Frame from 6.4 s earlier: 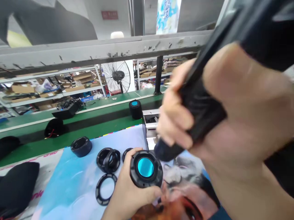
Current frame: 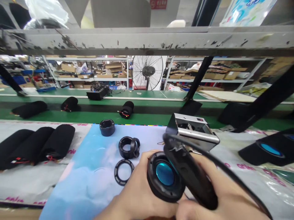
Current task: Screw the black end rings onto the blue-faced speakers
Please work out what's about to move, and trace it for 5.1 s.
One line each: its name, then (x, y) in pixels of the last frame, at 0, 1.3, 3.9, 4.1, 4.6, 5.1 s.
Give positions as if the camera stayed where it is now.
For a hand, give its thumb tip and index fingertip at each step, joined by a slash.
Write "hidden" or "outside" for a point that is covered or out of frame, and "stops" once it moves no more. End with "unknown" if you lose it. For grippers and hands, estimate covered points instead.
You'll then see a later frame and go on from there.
black electric screwdriver: hidden hidden hidden hidden (240, 123) (263, 109)
black blue-faced speaker: (165, 178) (165, 179) (182, 176) stops
black end ring: (165, 176) (165, 176) (182, 173) stops
left hand: outside/(169, 160) (186, 219)/(162, 155) (212, 209)/(181, 159) (211, 208)/(180, 158) (202, 202)/(169, 152) (211, 209)/(178, 155)

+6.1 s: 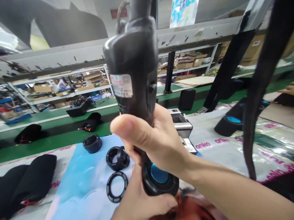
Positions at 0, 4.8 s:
black blue-faced speaker: (160, 177) (72, 112)
black end ring: (160, 175) (57, 92)
left hand: (181, 203)/(164, 156) (88, 105)/(69, 90)

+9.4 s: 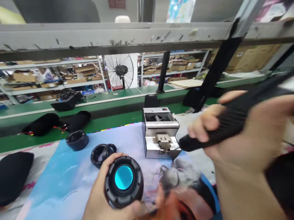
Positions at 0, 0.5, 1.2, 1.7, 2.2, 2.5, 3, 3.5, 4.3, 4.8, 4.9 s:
black electric screwdriver: (234, 116) (181, 109) (218, 82) (165, 67) (149, 77) (188, 99) (207, 97) hidden hidden (183, 111) (181, 111)
black blue-faced speaker: (124, 183) (144, 175) (146, 173) (147, 176) (147, 177) (146, 175) stops
black end ring: (124, 180) (146, 170) (146, 167) (147, 172) (146, 173) (146, 170) stops
left hand: (140, 199)/(122, 156) (169, 188)/(142, 150) (161, 187)/(142, 149) (161, 199)/(143, 152) (159, 197)/(142, 152) (163, 189)/(142, 151) (167, 186)/(143, 149) (163, 194)/(144, 149) (174, 207)/(142, 150) (172, 205)/(141, 149) (174, 204)/(145, 151)
right hand: (266, 89)/(213, 101) (172, 102)/(171, 112) unknown

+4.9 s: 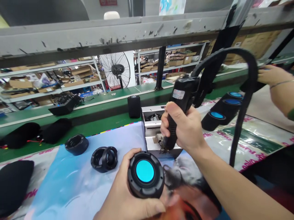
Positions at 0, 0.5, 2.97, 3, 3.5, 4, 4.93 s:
black electric screwdriver: (178, 110) hidden hidden hidden hidden (110, 155) (120, 157)
black blue-faced speaker: (146, 176) (147, 177) (80, 121) stops
black blue-faced speaker: (134, 106) (134, 106) (120, 104) (117, 103) (16, 211) (83, 212) (97, 204)
black end ring: hidden hidden hidden hidden (88, 165) (99, 163) (93, 201)
left hand: (176, 212)/(145, 152) (172, 213)/(149, 155) (120, 96)/(119, 95) (117, 94)/(115, 93) (42, 215)/(24, 164) outside/(75, 179) outside/(95, 168)

